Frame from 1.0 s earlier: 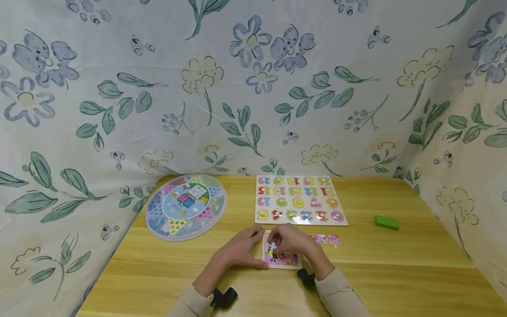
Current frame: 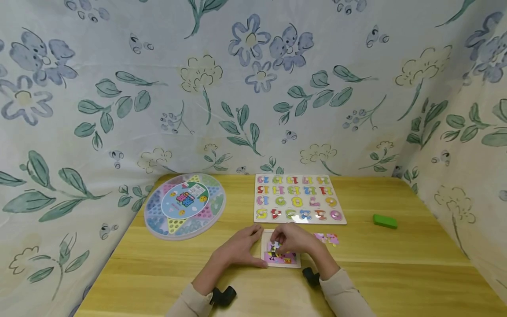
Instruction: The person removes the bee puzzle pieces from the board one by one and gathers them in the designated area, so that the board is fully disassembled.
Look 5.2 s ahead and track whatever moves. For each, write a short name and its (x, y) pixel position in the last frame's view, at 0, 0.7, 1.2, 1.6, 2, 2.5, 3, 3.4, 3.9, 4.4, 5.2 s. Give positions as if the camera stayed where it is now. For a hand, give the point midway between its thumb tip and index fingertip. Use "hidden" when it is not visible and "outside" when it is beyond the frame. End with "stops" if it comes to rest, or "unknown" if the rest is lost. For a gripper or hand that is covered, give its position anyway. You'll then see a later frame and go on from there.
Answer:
jigsaw piece with pale blue wing: (276, 246) (287, 247) (296, 245) (303, 245) (307, 249) (309, 250) (309, 250) (308, 251) (308, 251) hidden hidden
right hand: (279, 251) (291, 251) (300, 248) (307, 249) (312, 252) (315, 254) (315, 254) (314, 254) (314, 253) (304, 250) (286, 251)

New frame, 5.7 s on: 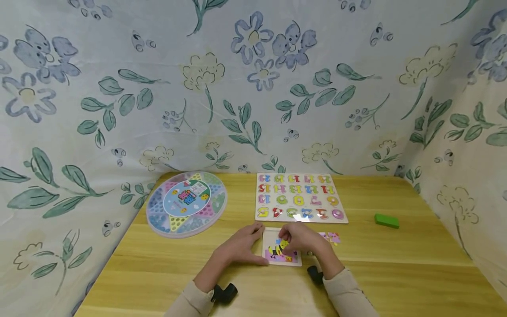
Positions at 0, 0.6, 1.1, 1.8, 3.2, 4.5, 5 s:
jigsaw piece with blue wing and yellow stripes: (280, 246) (281, 246) (280, 245) (281, 244) (292, 243) (313, 246) (323, 248)
right hand: (285, 248) (285, 248) (285, 247) (285, 247) (299, 246) (321, 250) (329, 252)

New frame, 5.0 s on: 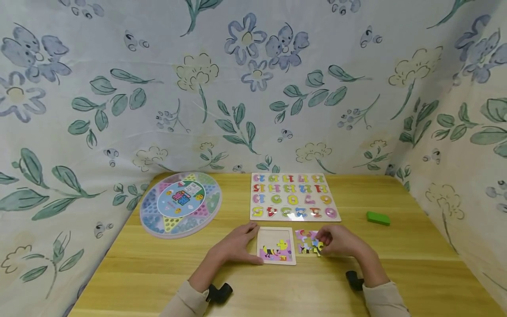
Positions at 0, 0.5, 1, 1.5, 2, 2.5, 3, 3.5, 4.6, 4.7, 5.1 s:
right hand: (323, 249) (324, 250) (323, 250) (322, 250) (321, 249) (311, 250) (298, 249) (288, 248) stops

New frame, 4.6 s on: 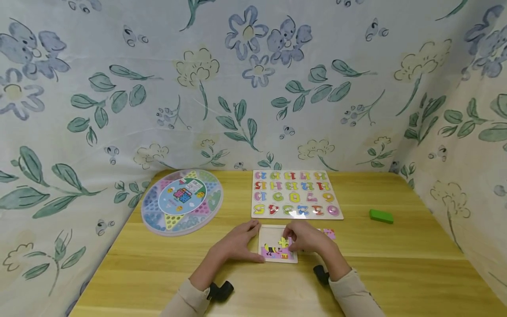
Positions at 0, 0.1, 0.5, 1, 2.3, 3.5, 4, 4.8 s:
jigsaw piece with yellow bee face: (286, 242) (286, 242) (287, 242) (289, 240) (310, 242) (327, 244) stops
right hand: (290, 246) (290, 246) (290, 246) (294, 245) (316, 245) (337, 249) stops

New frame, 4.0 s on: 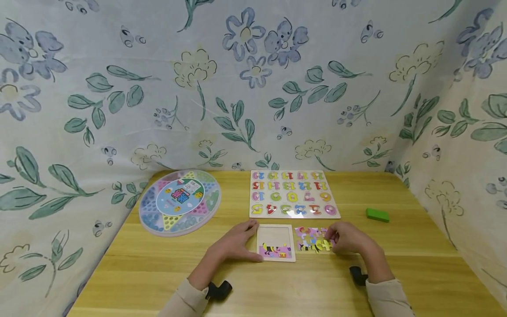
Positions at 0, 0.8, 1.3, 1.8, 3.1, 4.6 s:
right hand: (336, 248) (335, 248) (335, 248) (334, 249) (317, 247) (270, 252)

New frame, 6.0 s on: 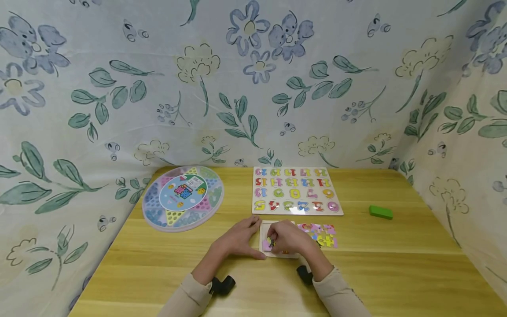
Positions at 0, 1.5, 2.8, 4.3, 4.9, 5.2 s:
pink corner jigsaw piece with bee tail: (269, 244) (304, 246) (305, 253) (304, 257) stops
right hand: (275, 247) (312, 249) (312, 256) (282, 251) stops

